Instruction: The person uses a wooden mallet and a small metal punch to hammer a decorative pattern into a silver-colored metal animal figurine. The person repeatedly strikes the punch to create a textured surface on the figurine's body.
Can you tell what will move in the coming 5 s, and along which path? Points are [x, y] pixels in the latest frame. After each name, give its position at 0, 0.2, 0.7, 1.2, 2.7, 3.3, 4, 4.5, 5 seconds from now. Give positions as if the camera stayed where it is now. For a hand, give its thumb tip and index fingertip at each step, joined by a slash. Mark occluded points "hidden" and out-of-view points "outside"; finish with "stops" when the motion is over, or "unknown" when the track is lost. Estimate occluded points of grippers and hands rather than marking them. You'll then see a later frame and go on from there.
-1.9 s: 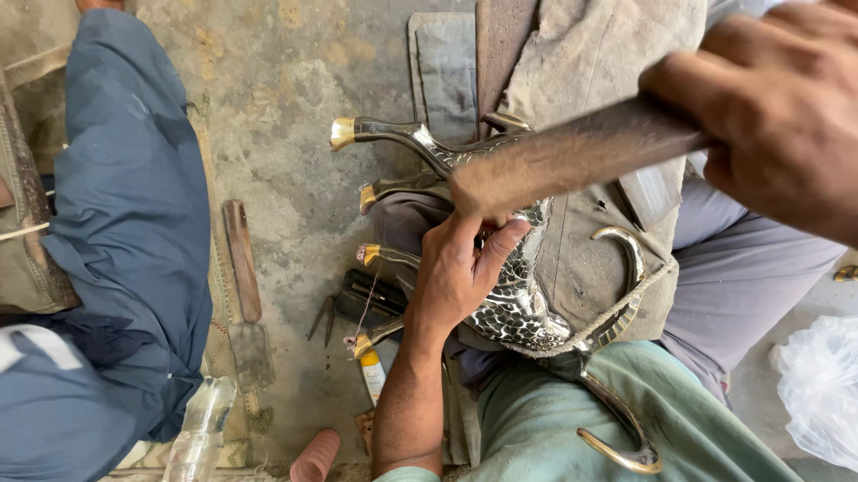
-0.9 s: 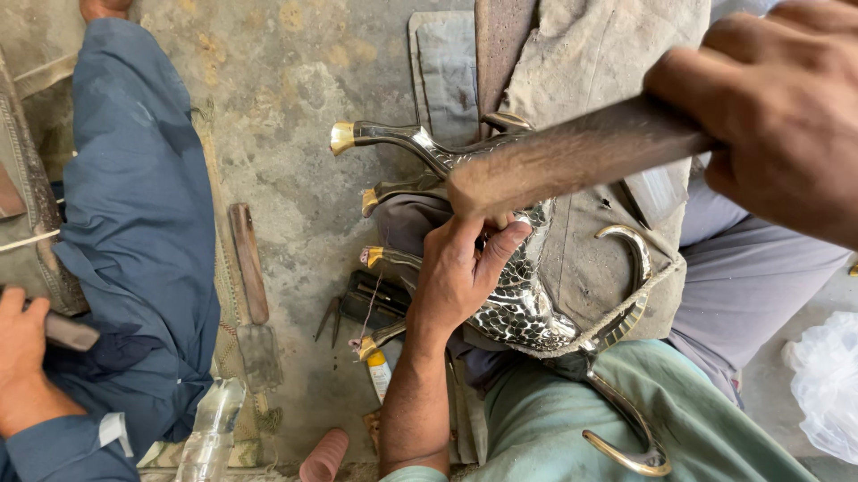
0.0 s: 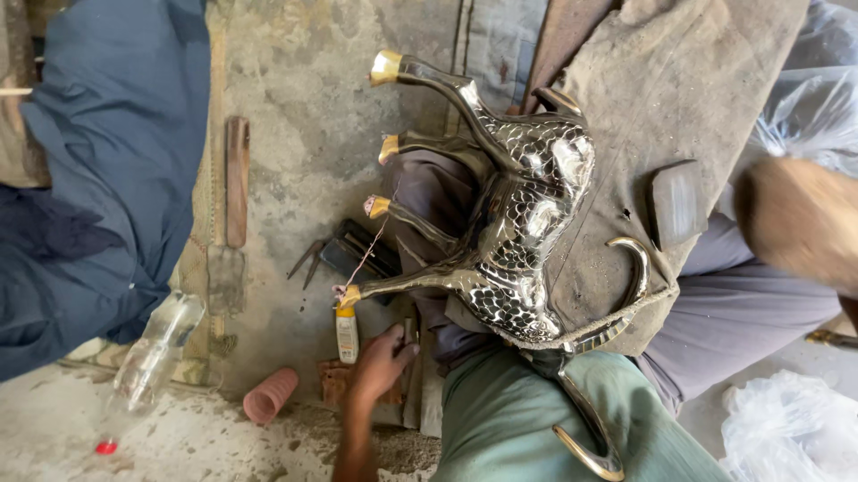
wooden mallet: [804, 221] [806, 270] [719, 235] [796, 164] [706, 128] [825, 79] [803, 84] [717, 123] [792, 85]
small metal punch: [409, 332] [399, 328] [366, 314] [307, 288] [553, 183] stops
left hand: [417, 351]/[409, 348] [431, 327]/[418, 317] [382, 332]/[375, 322] [359, 291]/[321, 278] [564, 212]/[549, 177] [563, 218]/[552, 179] [559, 215]/[552, 172] stops
right hand: [736, 237]/[725, 189] [737, 245]/[736, 201] [742, 249]/[748, 217] [791, 236]/[811, 206] [850, 147]/[801, 73] [812, 146]/[764, 89] [801, 161]/[762, 105] [809, 162]/[787, 91] [768, 177]/[789, 104]

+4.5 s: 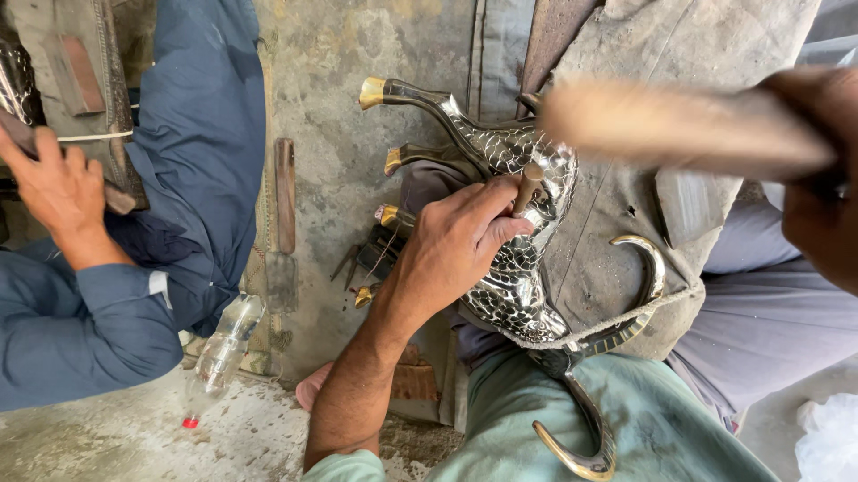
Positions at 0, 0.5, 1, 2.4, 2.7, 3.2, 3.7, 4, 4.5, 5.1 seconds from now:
wooden mallet: [697, 130] [783, 85] [672, 168] [732, 155] [718, 91] [702, 71] [708, 75] [675, 72] [686, 80] [588, 146]
small metal punch: [527, 190] [528, 194] [529, 205] [516, 176] [534, 183] [533, 185] [533, 189] [530, 189] [529, 193] [528, 199]
right hand: [800, 167]/[765, 95] [764, 183]/[780, 106] [761, 200]/[745, 125] [757, 223]/[771, 153] [720, 187]/[761, 124] [679, 169]/[701, 102] [669, 166]/[689, 117] [674, 170]/[698, 113] [673, 179]/[693, 120] [678, 174]/[690, 125]

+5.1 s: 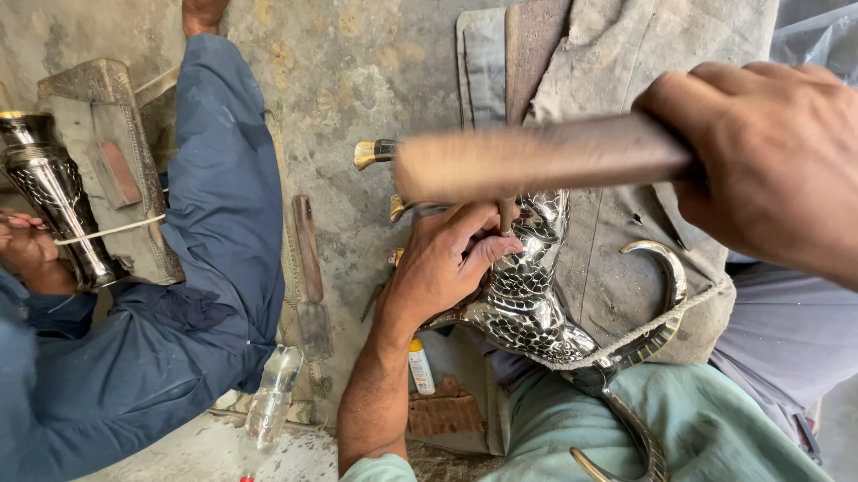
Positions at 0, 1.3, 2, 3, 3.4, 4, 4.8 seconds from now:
wooden mallet: [556, 158] [632, 69] [599, 115] [743, 59] [656, 74] [662, 115] [684, 123]
small metal punch: [507, 216] [495, 176] [511, 184] [517, 165] [520, 168] [525, 176] [535, 180]
left hand: [517, 243]/[508, 215] [516, 211]/[496, 190] [528, 216]/[507, 199] [536, 204]/[514, 174] [537, 205]/[515, 175] [539, 208]/[518, 175] [543, 215]/[522, 189]
right hand: [647, 173]/[650, 126] [695, 148]/[692, 57] [717, 123]/[685, 59] [777, 112]/[737, 44] [777, 107]/[744, 25] [787, 139]/[751, 61] [814, 132]/[760, 55]

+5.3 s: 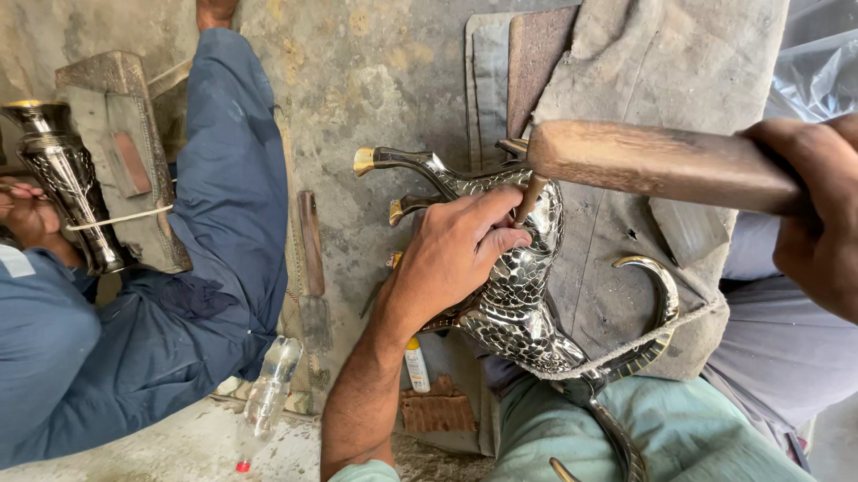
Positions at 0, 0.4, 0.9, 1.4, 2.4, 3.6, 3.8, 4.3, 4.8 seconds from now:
wooden mallet: [670, 163] [673, 182] [645, 153] [655, 142] [658, 134] [668, 161] [658, 175] [642, 127] [730, 74]
small metal punch: [530, 198] [519, 187] [519, 205] [519, 204] [521, 199] [536, 193] [515, 189] [521, 192] [529, 181]
left hand: [531, 235]/[519, 200] [527, 218]/[517, 187] [542, 230]/[521, 212] [540, 230]/[519, 210] [535, 228]/[517, 201] [539, 225]/[520, 196] [535, 221]/[513, 199] [536, 223]/[516, 197] [538, 221]/[521, 183]
right hand: [799, 193]/[766, 122] [781, 224]/[741, 155] [762, 176]/[706, 117] [796, 166]/[751, 78] [825, 153]/[761, 82] [804, 210]/[756, 140] [775, 218]/[733, 151] [802, 142]/[729, 78] [797, 157]/[737, 92]

